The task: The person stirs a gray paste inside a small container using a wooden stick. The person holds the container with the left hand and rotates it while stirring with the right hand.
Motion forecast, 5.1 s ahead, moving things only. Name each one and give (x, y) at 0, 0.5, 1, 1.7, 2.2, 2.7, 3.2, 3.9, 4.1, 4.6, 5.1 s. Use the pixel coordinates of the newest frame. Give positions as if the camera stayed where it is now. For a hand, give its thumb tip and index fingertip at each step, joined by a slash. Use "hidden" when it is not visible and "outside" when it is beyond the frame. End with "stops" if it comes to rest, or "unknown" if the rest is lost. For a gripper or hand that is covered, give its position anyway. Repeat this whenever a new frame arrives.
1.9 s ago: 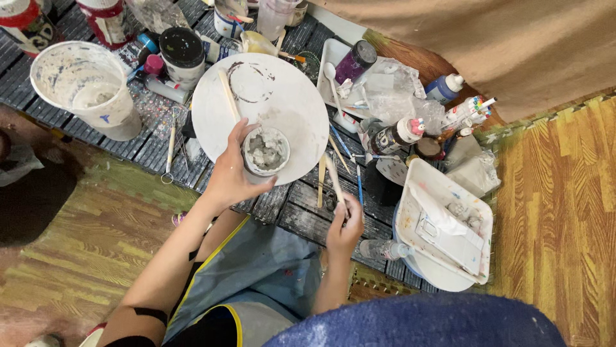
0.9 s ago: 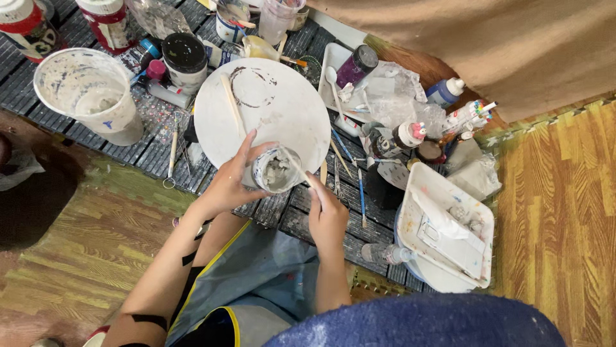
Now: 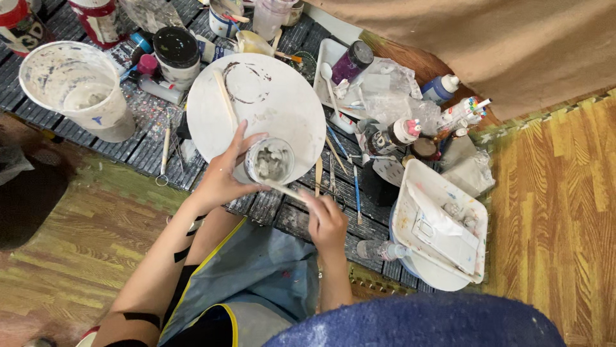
flat wooden stick: (288, 192) (308, 185) (314, 187) (309, 192) (302, 175) (325, 179) (311, 186) (301, 173) (297, 170) (322, 172) (296, 156)
left hand: (268, 188)/(243, 117) (270, 187)/(242, 117) (275, 187)/(243, 121) (280, 184)/(238, 123) stops
right hand: (312, 202)/(303, 191) (321, 200)/(321, 188) (319, 205)/(322, 195) (310, 205)/(308, 197) (309, 193)/(310, 185) (327, 188)/(328, 180) (314, 199)/(312, 190) (312, 189)/(311, 177) (309, 191)/(309, 182) (327, 178)/(326, 170) (310, 173)/(307, 164)

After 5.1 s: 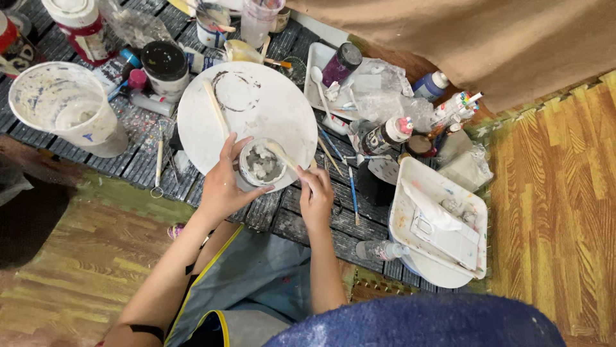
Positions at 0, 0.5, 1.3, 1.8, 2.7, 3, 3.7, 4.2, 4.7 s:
flat wooden stick: (288, 161) (318, 169) (290, 161) (316, 175) (284, 200) (296, 175) (296, 187) (282, 195) (298, 188)
left hand: (272, 187)/(232, 130) (271, 186)/(234, 133) (272, 185)/(234, 133) (273, 187)/(233, 130) (253, 184)/(218, 131) (255, 184)/(226, 135) (259, 189)/(246, 146) (263, 189)/(235, 141) (268, 184)/(228, 137)
right hand: (302, 177)/(299, 168) (326, 185)/(326, 175) (302, 177)/(302, 167) (318, 184)/(323, 174) (292, 206)/(286, 193) (310, 191)/(305, 174) (307, 201)/(304, 186) (290, 215)/(290, 198) (304, 205)/(305, 187)

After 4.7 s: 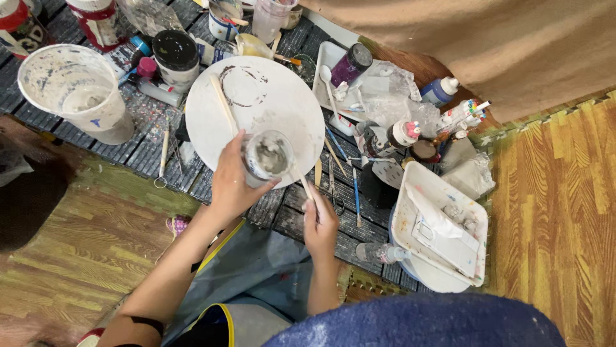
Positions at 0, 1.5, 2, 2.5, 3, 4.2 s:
small container of gray paste: (267, 158) (261, 158) (263, 166) (264, 169) (262, 171) (261, 160)
flat wooden stick: (305, 185) (303, 179) (310, 191) (308, 180) (316, 191) (312, 174)
left hand: (276, 179)/(240, 130) (275, 180)/(233, 135) (278, 193)/(231, 138) (278, 198)/(235, 135) (274, 197)/(238, 133) (268, 185)/(237, 154)
right hand: (310, 202)/(311, 184) (308, 189)/(305, 181) (314, 202)/(314, 193) (310, 201)/(312, 187) (316, 201)/(319, 186) (310, 189)/(314, 177)

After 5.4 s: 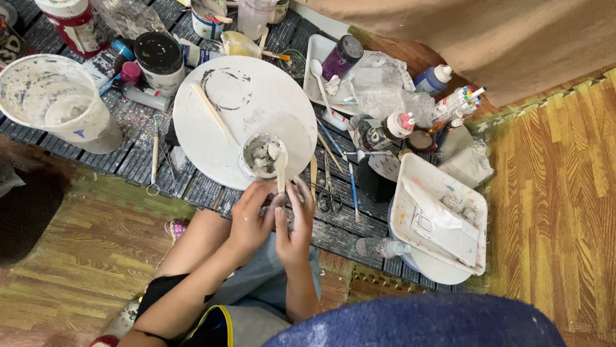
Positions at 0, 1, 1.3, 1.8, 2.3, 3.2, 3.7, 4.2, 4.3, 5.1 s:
small container of gray paste: (263, 156) (263, 156) (263, 156) (263, 156) (219, 139) (288, 152) stops
flat wooden stick: (281, 173) (297, 191) (273, 189) (174, 162) (180, 164) (178, 174) (235, 180) (275, 199) (273, 201) (274, 184)
long pale wooden sculpting tool: (214, 114) (214, 114) (214, 114) (220, 91) (230, 87) (215, 111) (220, 131) stops
left hand: (276, 200)/(277, 185) (278, 208)/(286, 190) (255, 201)/(263, 188) (182, 173)/(181, 162) (224, 169)/(187, 144) (197, 180)/(195, 177) (249, 188)/(241, 185) (299, 205)/(292, 192) (298, 204)/(290, 191) (294, 210)/(288, 198)
right hand: (279, 208)/(289, 185) (320, 210)/(310, 179) (333, 214)/(315, 179) (292, 167)/(292, 145) (256, 152)/(249, 124) (307, 172)/(309, 157) (328, 189)/(335, 172) (310, 203)/(323, 182) (308, 202)/(323, 183) (304, 205)/(318, 188)

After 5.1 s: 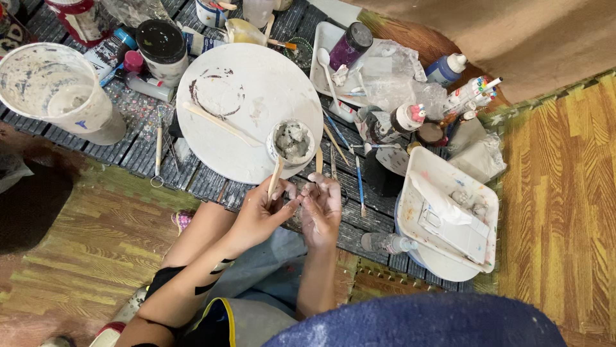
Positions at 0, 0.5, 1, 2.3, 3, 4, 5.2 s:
small container of gray paste: (290, 144) (290, 144) (290, 144) (290, 144) (290, 144) (243, 150) (233, 141)
flat wooden stick: (275, 178) (267, 186) (286, 201) (279, 188) (280, 177) (318, 143) (293, 160)
long pale wooden sculpting tool: (219, 122) (219, 122) (219, 122) (219, 122) (219, 122) (215, 96) (214, 89)
left hand: (295, 204)/(290, 193) (286, 200)/(278, 200) (298, 206)/(292, 192) (283, 198)/(276, 193) (274, 190)/(278, 181) (248, 187)/(214, 144) (247, 170)/(205, 103)
right hand: (306, 200)/(321, 182) (324, 196)/(335, 182) (316, 201)/(324, 187) (319, 195)/(318, 193) (269, 205)/(274, 189) (357, 159)/(348, 152) (338, 161)/(326, 158)

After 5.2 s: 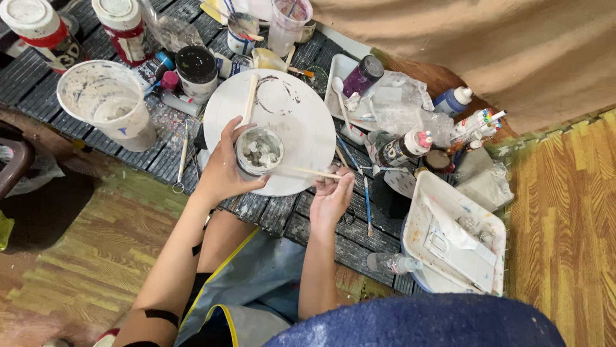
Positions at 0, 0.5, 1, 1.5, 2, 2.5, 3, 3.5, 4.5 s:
small container of gray paste: (258, 151) (257, 154) (257, 152) (262, 158) (264, 162) (264, 161) (265, 163) stops
flat wooden stick: (310, 173) (311, 164) (308, 171) (322, 173) (310, 170) (316, 173) (315, 175) (317, 185) (321, 181)
left hand: (268, 179)/(237, 115) (265, 173)/(233, 115) (267, 173)/(232, 116) (274, 186)/(239, 123) (274, 189)/(249, 129) (273, 187)/(249, 130) (273, 191)/(250, 129) (273, 190)/(249, 129) (274, 193)/(256, 130)
right hand: (352, 176)/(340, 173) (326, 175)/(329, 168) (324, 183)/(327, 179) (339, 186)/(344, 179) (337, 186)/(334, 180) (343, 189)/(340, 184) (343, 191)/(340, 184) (349, 196)/(346, 193) (356, 190)/(347, 186)

